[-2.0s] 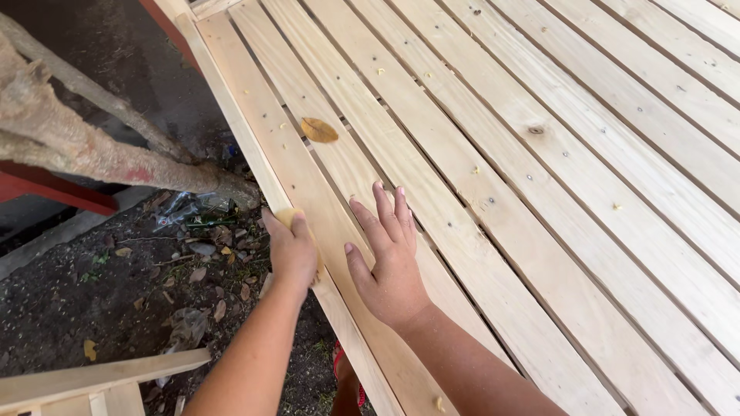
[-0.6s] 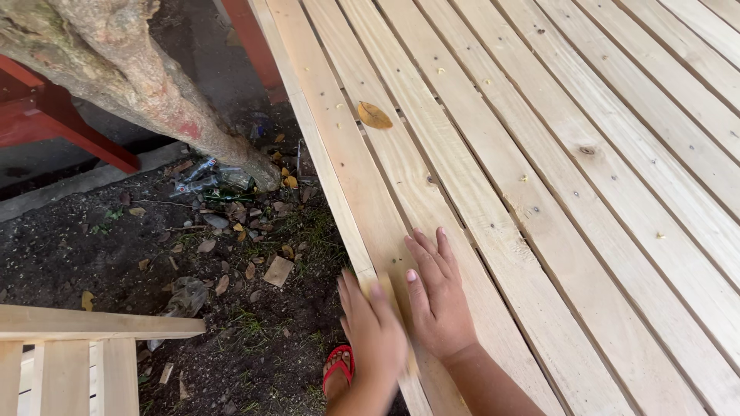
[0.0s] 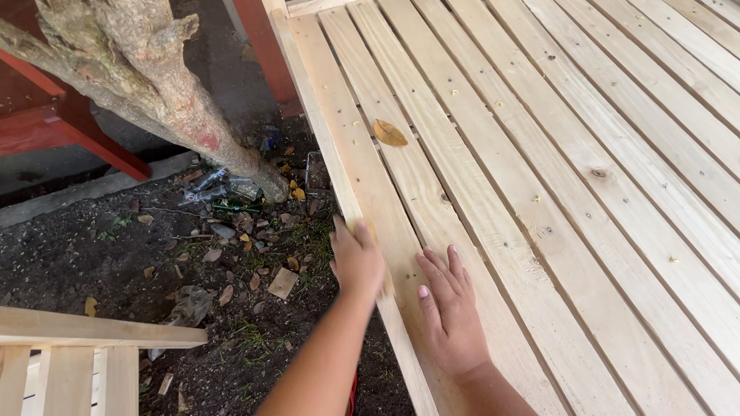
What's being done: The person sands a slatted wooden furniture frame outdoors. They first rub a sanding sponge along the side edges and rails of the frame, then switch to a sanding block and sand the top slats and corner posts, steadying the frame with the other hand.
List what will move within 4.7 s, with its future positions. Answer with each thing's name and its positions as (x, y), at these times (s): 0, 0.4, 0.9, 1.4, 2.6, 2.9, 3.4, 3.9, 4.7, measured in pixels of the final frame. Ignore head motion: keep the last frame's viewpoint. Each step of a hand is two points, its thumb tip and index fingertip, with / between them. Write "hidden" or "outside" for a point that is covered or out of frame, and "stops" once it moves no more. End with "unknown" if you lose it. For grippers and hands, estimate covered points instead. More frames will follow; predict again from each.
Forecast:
folded gray sandpaper with yellow backing: (368, 240) (403, 352) (315, 161) (289, 92) (444, 357) outside outside outside outside
left hand: (361, 224)/(335, 218) (399, 341)/(367, 321) (312, 142)/(311, 144) (287, 61)/(285, 76) (468, 379)/(405, 331) outside/(441, 413) outside outside outside
right hand: (425, 291)/(422, 259) (430, 272)/(423, 249) (350, 194)/(350, 174) (330, 161)/(330, 148) outside outside outside outside unknown

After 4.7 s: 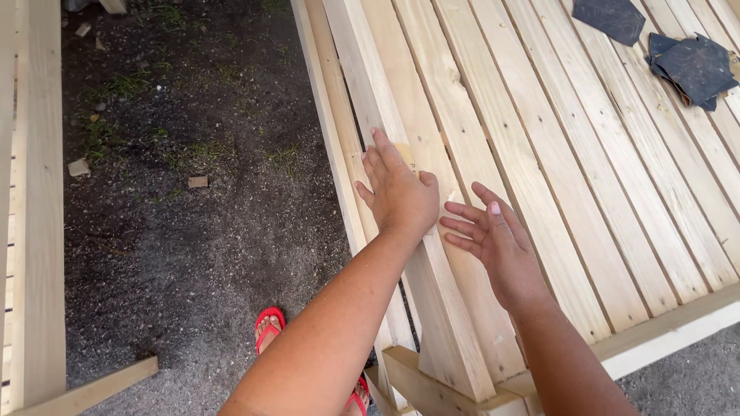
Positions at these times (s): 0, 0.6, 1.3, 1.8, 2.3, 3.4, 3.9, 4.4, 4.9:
folded gray sandpaper with yellow backing: (402, 156) (425, 268) (423, 254) (383, 183) (370, 152) (397, 146) (391, 166) (331, 17) (338, 44)
left hand: (421, 175)/(370, 129) (445, 277)/(394, 241) (441, 245)/(405, 208) (394, 180)/(382, 152) (381, 156)/(368, 137) (406, 150)/(406, 125) (390, 155)/(390, 132) (335, 14)/(333, 3) (342, 43)/(339, 33)
right hand: (495, 201)/(474, 185) (467, 192)/(446, 174) (447, 174)/(426, 150) (458, 166)/(443, 129) (472, 170)/(443, 133) (495, 200)/(439, 174) (405, 54)/(395, 45) (391, 31)/(384, 28) (392, 29)/(388, 27)

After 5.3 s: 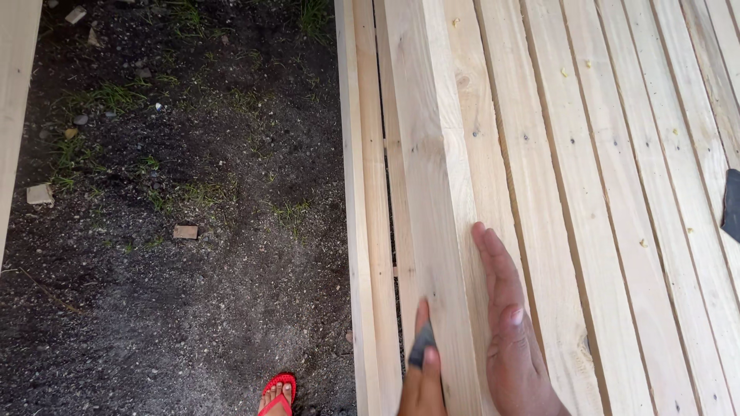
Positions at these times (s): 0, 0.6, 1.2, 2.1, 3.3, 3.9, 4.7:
folded gray sandpaper with yellow backing: (422, 344) (446, 371) (446, 281) (415, 132) (393, 109) (393, 86) (407, 56)
left hand: (427, 332)/(418, 294) (452, 352)/(439, 298) (453, 299)/(458, 240) (420, 140)/(417, 114) (402, 108)/(397, 89) (402, 84)/(396, 61) (416, 56)/(404, 35)
right hand: (515, 294)/(490, 231) (522, 295)/(494, 232) (517, 309)/(496, 237) (507, 140)/(478, 108) (495, 133)/(483, 106) (497, 130)/(483, 102) (504, 138)/(481, 108)

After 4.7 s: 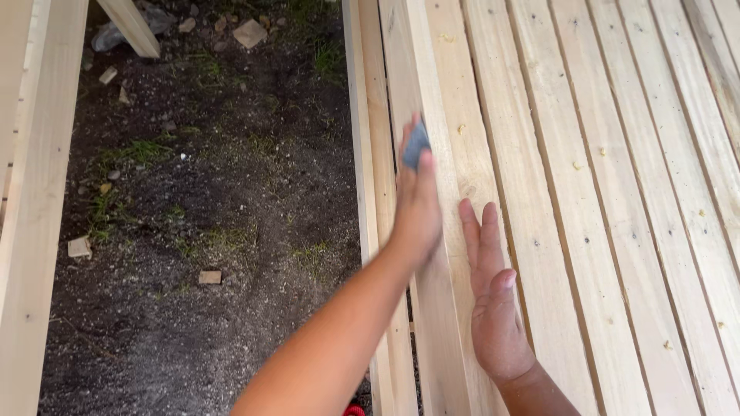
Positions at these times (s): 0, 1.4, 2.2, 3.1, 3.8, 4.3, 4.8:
folded gray sandpaper with yellow backing: (416, 146) (413, 245) (398, 150) (422, 237) (402, 241) (354, 160) (354, 160)
left hand: (425, 152)/(414, 121) (425, 219)/(419, 190) (399, 126)/(407, 132) (427, 162)/(451, 145) (419, 158)/(436, 139) (407, 105)/(404, 79) (327, 35)/(331, 34)
right hand: (514, 269)/(492, 207) (460, 193)/(465, 146) (460, 197)/(470, 157) (466, 124)/(464, 96) (470, 113)/(477, 85) (442, 105)/(452, 79) (423, 149)/(454, 94)

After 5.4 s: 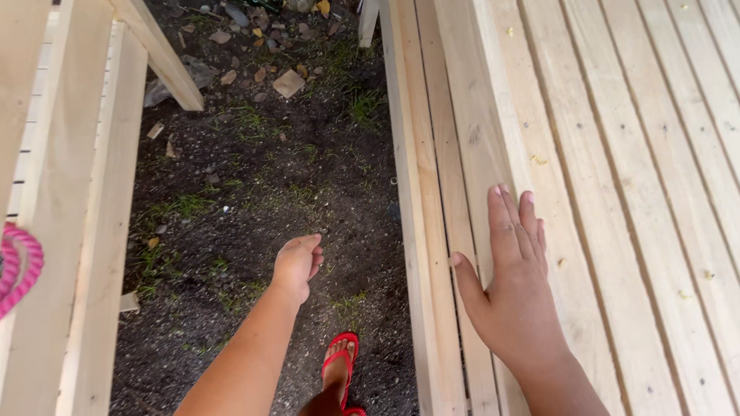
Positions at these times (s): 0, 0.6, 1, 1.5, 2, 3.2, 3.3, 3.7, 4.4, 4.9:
folded gray sandpaper with yellow backing: (394, 211) (394, 211) (394, 211) (394, 211) (398, 215) (334, 162) (352, 134) (476, 76) (490, 29) (521, 141)
left hand: (325, 222)/(324, 226) (333, 225)/(337, 226) (349, 214)/(349, 213) (359, 210)/(358, 206) (355, 204)/(355, 201) (333, 193)/(333, 187) (348, 159)/(343, 160) (461, 126)/(462, 95) (463, 72)/(459, 59) (482, 230)/(504, 222)
right hand: (463, 256)/(499, 195) (367, 289)/(383, 263) (369, 255)/(387, 235) (374, 229)/(388, 220) (377, 222)/(397, 215) (342, 186)/(341, 182) (365, 182)/(370, 172) (456, 238)/(463, 219) (516, 209)/(520, 188) (529, 205)/(537, 187)

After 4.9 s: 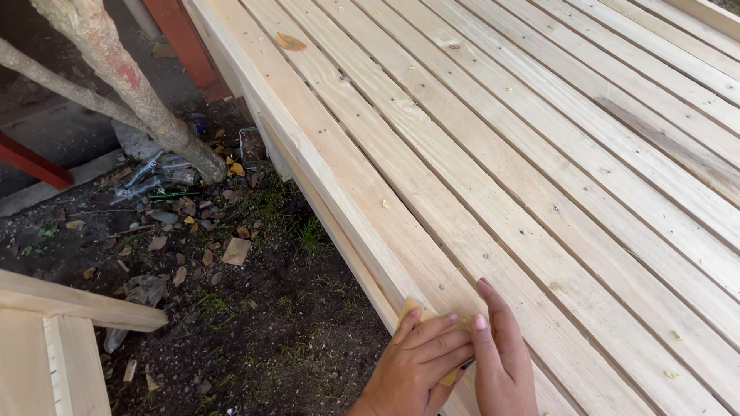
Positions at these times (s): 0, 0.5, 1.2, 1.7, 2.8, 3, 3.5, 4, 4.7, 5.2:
folded gray sandpaper with yellow backing: (430, 335) (284, 111) (287, 157) (295, 186) (307, 182) (313, 193) (314, 198) (318, 203) (279, 140) (289, 152)
left hand: (457, 367)/(472, 344) (284, 117)/(295, 108) (299, 160)/(325, 166) (313, 201)/(326, 200) (322, 186)/(346, 192) (329, 198)/(350, 200) (330, 204)/(344, 201) (333, 208)/(348, 206) (295, 153)/(315, 162) (301, 160)/(321, 167)
right hand: (483, 320)/(482, 288) (365, 221)/(394, 197) (376, 235)/(401, 207) (380, 236)/(403, 209) (344, 189)/(353, 167) (345, 191)/(352, 166) (344, 194)/(351, 170) (347, 196)/(353, 169) stops

